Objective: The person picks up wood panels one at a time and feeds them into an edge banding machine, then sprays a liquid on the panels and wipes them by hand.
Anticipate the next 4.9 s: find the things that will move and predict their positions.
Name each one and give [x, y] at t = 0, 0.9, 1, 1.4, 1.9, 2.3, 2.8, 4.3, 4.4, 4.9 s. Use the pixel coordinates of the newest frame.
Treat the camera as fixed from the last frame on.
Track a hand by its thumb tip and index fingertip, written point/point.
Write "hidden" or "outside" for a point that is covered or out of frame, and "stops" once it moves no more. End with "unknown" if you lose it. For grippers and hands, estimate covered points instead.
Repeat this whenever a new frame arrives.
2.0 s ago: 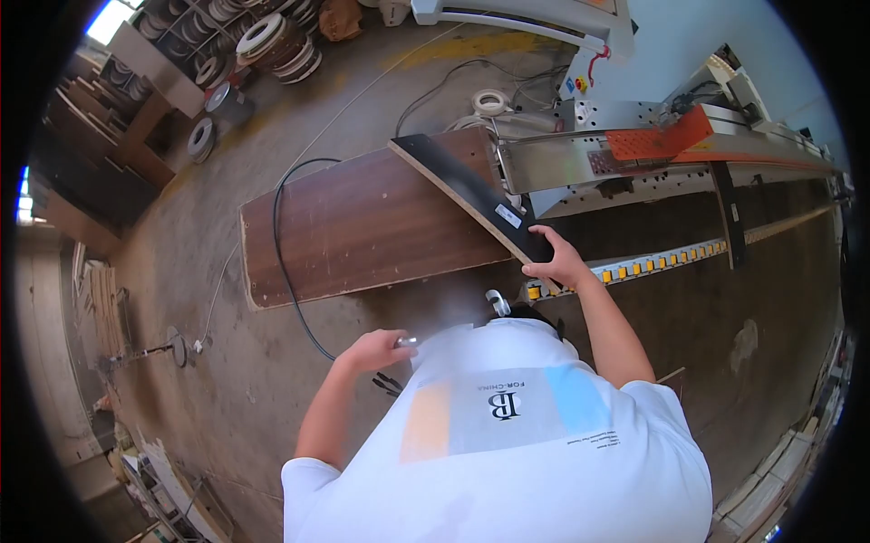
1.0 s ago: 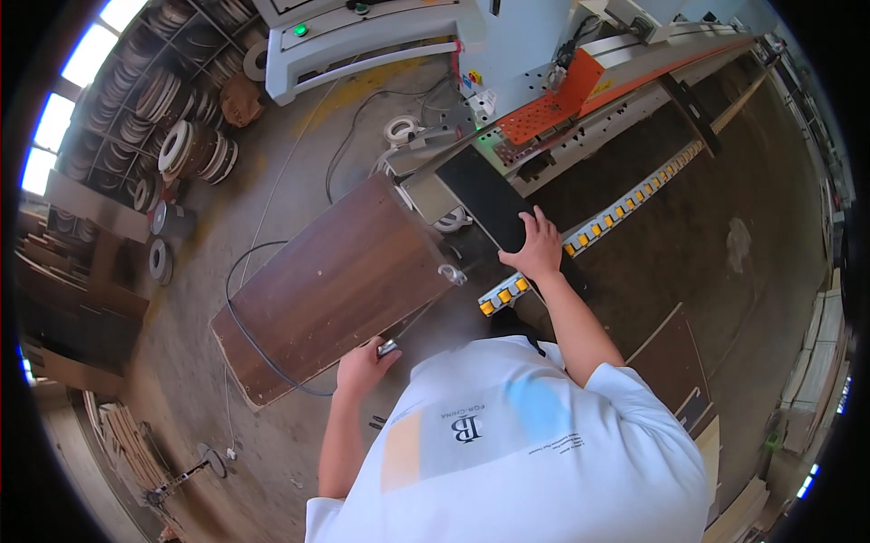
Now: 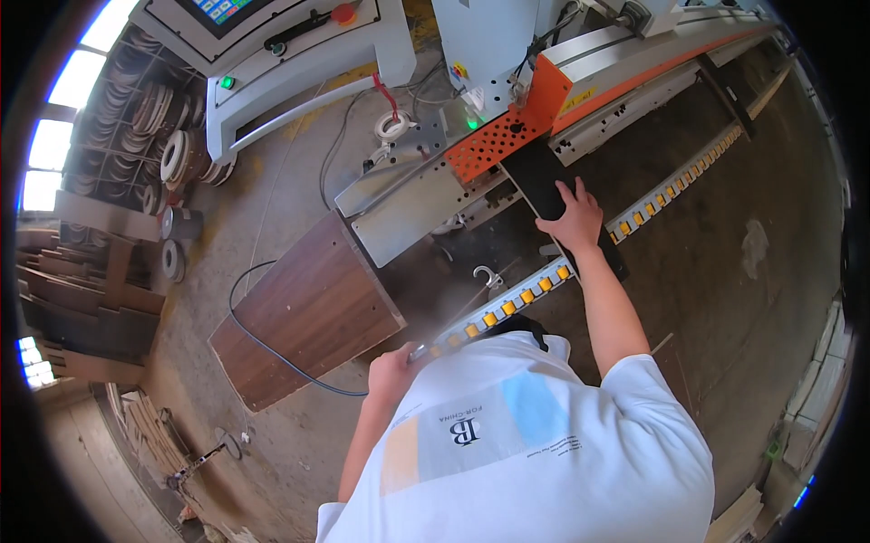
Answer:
metal air blow gun with long nozzle: [435, 339] [440, 349] [440, 351] [462, 375] [470, 402] [455, 397] [544, 396] [403, 369] [393, 356] [378, 320]
narrow black wood panel: [557, 197] [705, 148] [705, 148] [705, 148] [705, 148] [705, 148] [705, 148] hidden hidden hidden
short black wood panel: hidden [612, 520] [612, 520] [612, 520] [612, 520] [609, 517] [626, 515] [589, 399] [586, 396] [553, 380]
left hand: [431, 360]/[419, 348] [421, 352]/[416, 331] [423, 354]/[420, 332] [446, 381]/[453, 364] [450, 412]/[454, 394] [434, 409]/[435, 396] [521, 416]/[514, 401] [387, 377]/[386, 360] [380, 378]/[380, 362] [372, 350]/[373, 333]
right hand: [545, 221]/[561, 181] [604, 381]/[599, 370] [598, 400]/[594, 390] [545, 485]/[545, 477] [572, 517]/[570, 519] [579, 517]/[592, 532] [586, 519]/[599, 530] [594, 437]/[587, 394] [593, 435]/[584, 390] [581, 434]/[556, 379]

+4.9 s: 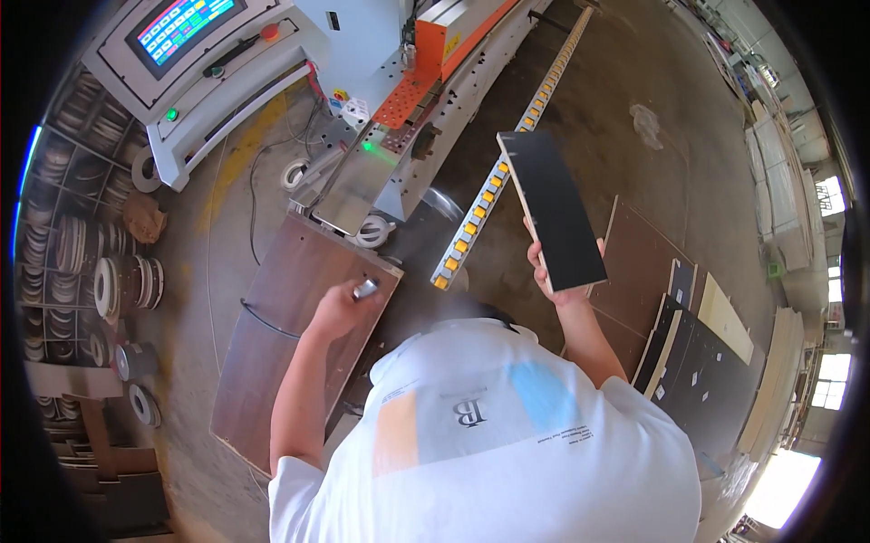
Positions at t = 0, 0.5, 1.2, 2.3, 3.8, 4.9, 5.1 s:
metal air blow gun with long nozzle: [375, 278] [347, 254] [332, 296] [387, 303] [455, 321] [515, 356] [527, 322]
short black wood panel: [553, 208] [558, 229] [470, 207] [419, 155] [570, 32] stops
narrow black wood panel with two stickers: [676, 356] [676, 356] [676, 356] [676, 356] [676, 356] [668, 377] [671, 361]
left hand: [384, 307]/[375, 298] [358, 284]/[355, 276] [347, 327]/[340, 323] [398, 320]/[387, 323] [446, 330]/[445, 321] [515, 367]/[502, 356] [526, 342]/[514, 330]
right hand: [607, 239]/[554, 209] [607, 284]/[567, 251] [512, 259]/[515, 237] [431, 182]/[431, 147] [618, 394]/[612, 389] [637, 425]/[633, 421] [644, 414]/[644, 411]

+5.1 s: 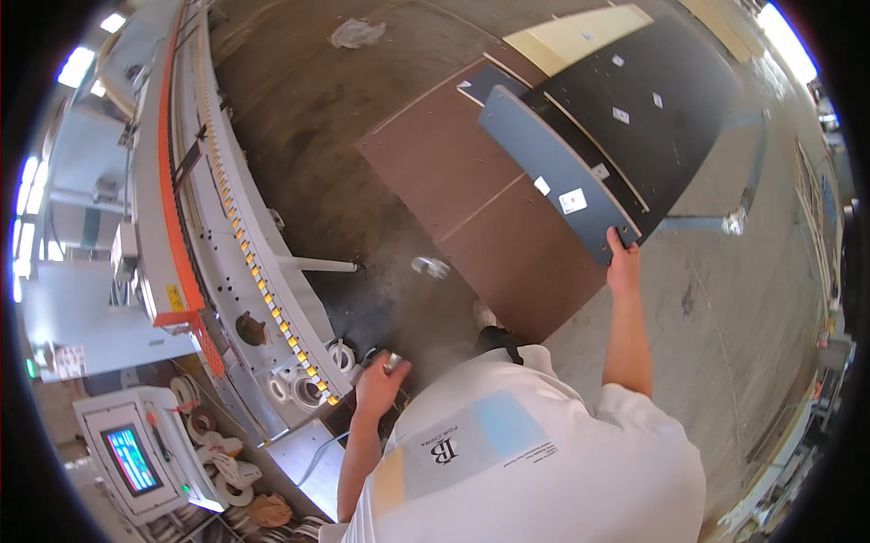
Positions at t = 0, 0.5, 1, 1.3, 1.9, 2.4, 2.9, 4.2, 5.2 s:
metal air blow gun with long nozzle: [397, 352] [336, 368] [377, 414] [319, 476] [320, 483] [317, 463] [315, 439] [375, 405] [427, 381]
narrow black wood panel with two stickers: [557, 170] [410, 209] [316, 302] [314, 337] [298, 349] [280, 362] [267, 340] [189, 168] [189, 168]
left hand: [411, 367]/[401, 364] [354, 380]/[344, 380] [384, 426]/[386, 417] [336, 475]/[347, 483] [332, 486]/[340, 493] [322, 468]/[328, 474] [323, 443]/[332, 449] [378, 419]/[375, 415] [439, 391]/[424, 391]
right hand: [613, 229]/[612, 222] [521, 215]/[513, 206] [405, 260]/[391, 265] [354, 287]/[352, 289] [315, 307]/[312, 281] [295, 372]/[269, 359] [277, 350]/[255, 337] [426, 228]/[426, 235] [589, 228]/[613, 210]

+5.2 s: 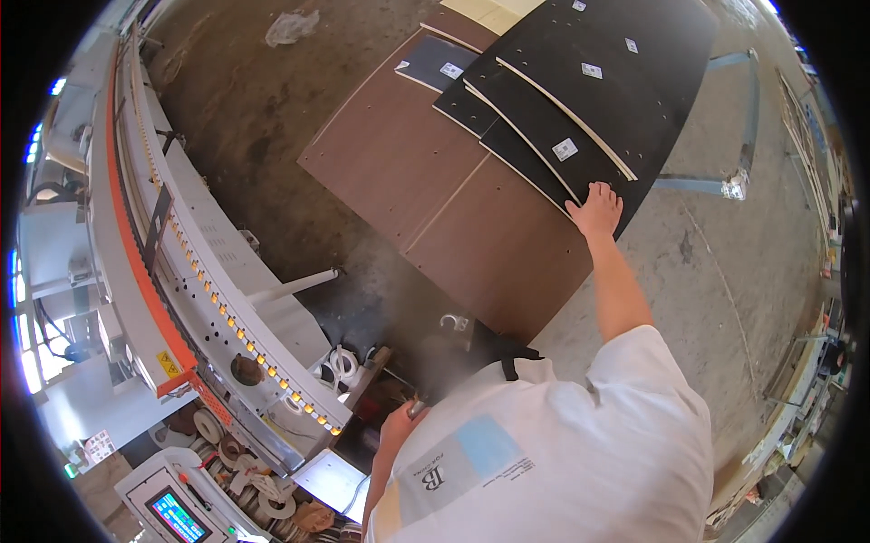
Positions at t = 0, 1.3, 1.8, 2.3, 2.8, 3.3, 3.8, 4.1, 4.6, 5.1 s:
metal air blow gun with long nozzle: [420, 399] [388, 437] [366, 463] [362, 476] [334, 466] [338, 479] [331, 448] [328, 443] [353, 429] [391, 396]
narrow black wood panel: [541, 133] [313, 318] [291, 392] [272, 407] [268, 409] [263, 401] [239, 334] [225, 301] [139, 220] [139, 220]
left hand: [433, 410]/[420, 407] [384, 444]/[378, 440] [376, 464]/[381, 461] [367, 483]/[371, 483] [339, 476]/[339, 475] [350, 484]/[357, 486] [339, 454]/[350, 457] [335, 449]/[345, 451] [360, 437]/[363, 436] [400, 410]/[394, 406]
right hand: [574, 203]/[599, 179] [425, 323]/[411, 293] [359, 372]/[331, 351] [315, 366]/[287, 361] [305, 373]/[278, 362] [291, 393]/[262, 386] [251, 348]/[226, 339] [232, 322]/[208, 316] [289, 276]/[296, 281] [519, 230]/[527, 222]

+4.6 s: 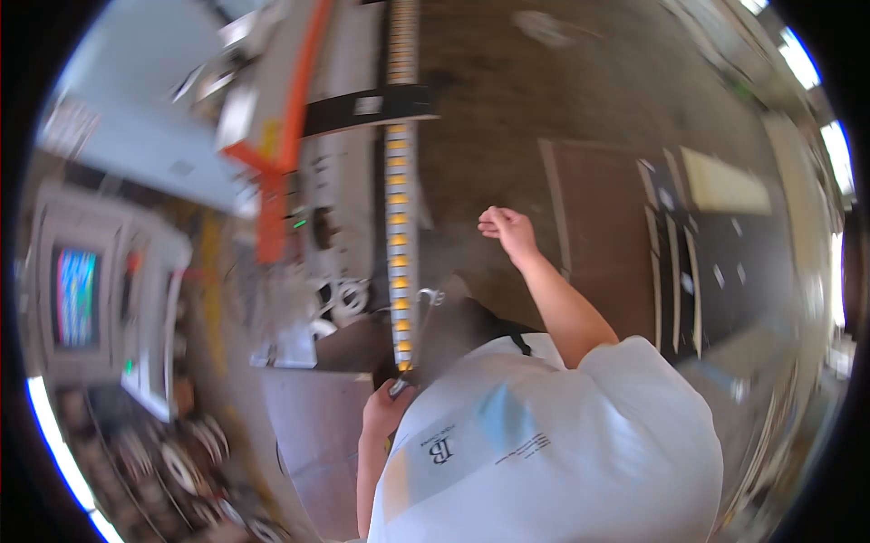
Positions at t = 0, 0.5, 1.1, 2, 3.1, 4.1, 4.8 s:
metal air blow gun with long nozzle: [404, 375] [479, 370] [503, 382] [478, 369] [352, 428] [319, 412] [380, 409]
narrow black wood panel: [682, 278] [682, 278] [683, 282] [609, 274] [368, 337] [342, 305] [297, 291]
left hand: [413, 388]/[404, 387] [482, 387]/[469, 379] [513, 397]/[494, 389] [479, 371]/[452, 362] [368, 430]/[373, 436] [329, 422]/[322, 424] [389, 421]/[383, 427]
right hand: [495, 206]/[485, 214] [630, 321]/[631, 320] [647, 328]/[668, 326] [612, 329]/[626, 316] [477, 322]/[462, 292] [450, 291]/[425, 248] [360, 271]/[338, 243]

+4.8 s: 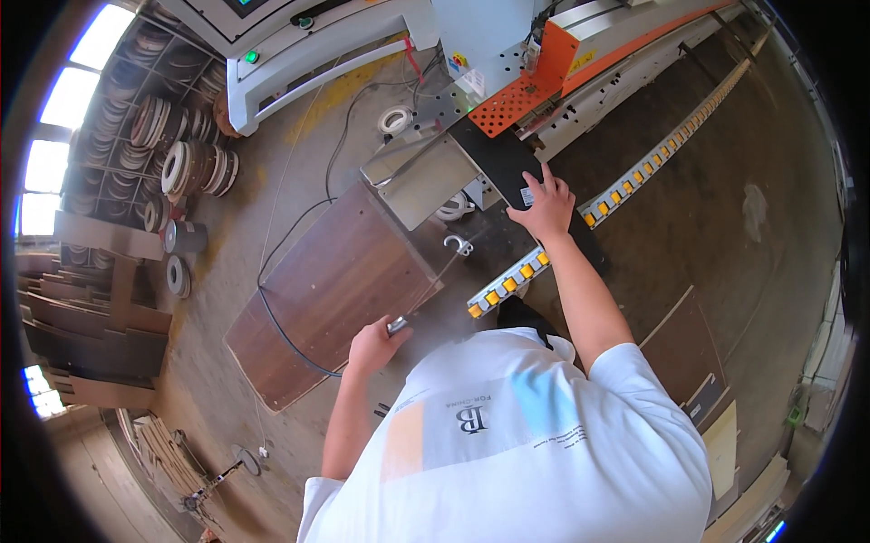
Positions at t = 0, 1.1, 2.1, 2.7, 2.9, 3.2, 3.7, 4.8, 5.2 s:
metal air blow gun with long nozzle: [411, 312] [457, 297] [493, 405] [509, 409] [507, 408] [492, 392] [443, 350] [449, 317] [396, 341]
narrow black wood panel: [523, 190] [741, 496] [741, 496] [741, 496] [741, 496] [741, 496] hidden hidden hidden
wide black wood panel: hidden hidden [649, 487] [631, 489] [630, 492] [641, 479] [619, 354] [500, 246] [501, 247]
left hand: [410, 329]/[395, 325] [453, 316]/[441, 307] [489, 418]/[482, 401] [499, 425]/[491, 409] [497, 423]/[489, 408] [482, 408]/[474, 397] [441, 373]/[438, 373] [443, 319]/[430, 309] [385, 342]/[377, 334]
right hand: [516, 210]/[527, 175] [615, 222]/[606, 223] [584, 500]/[578, 502] [573, 493]/[571, 485] [577, 504]/[581, 496] [588, 495]/[590, 489] [583, 434]/[585, 419] [563, 329]/[543, 331] [569, 321]/[548, 322]

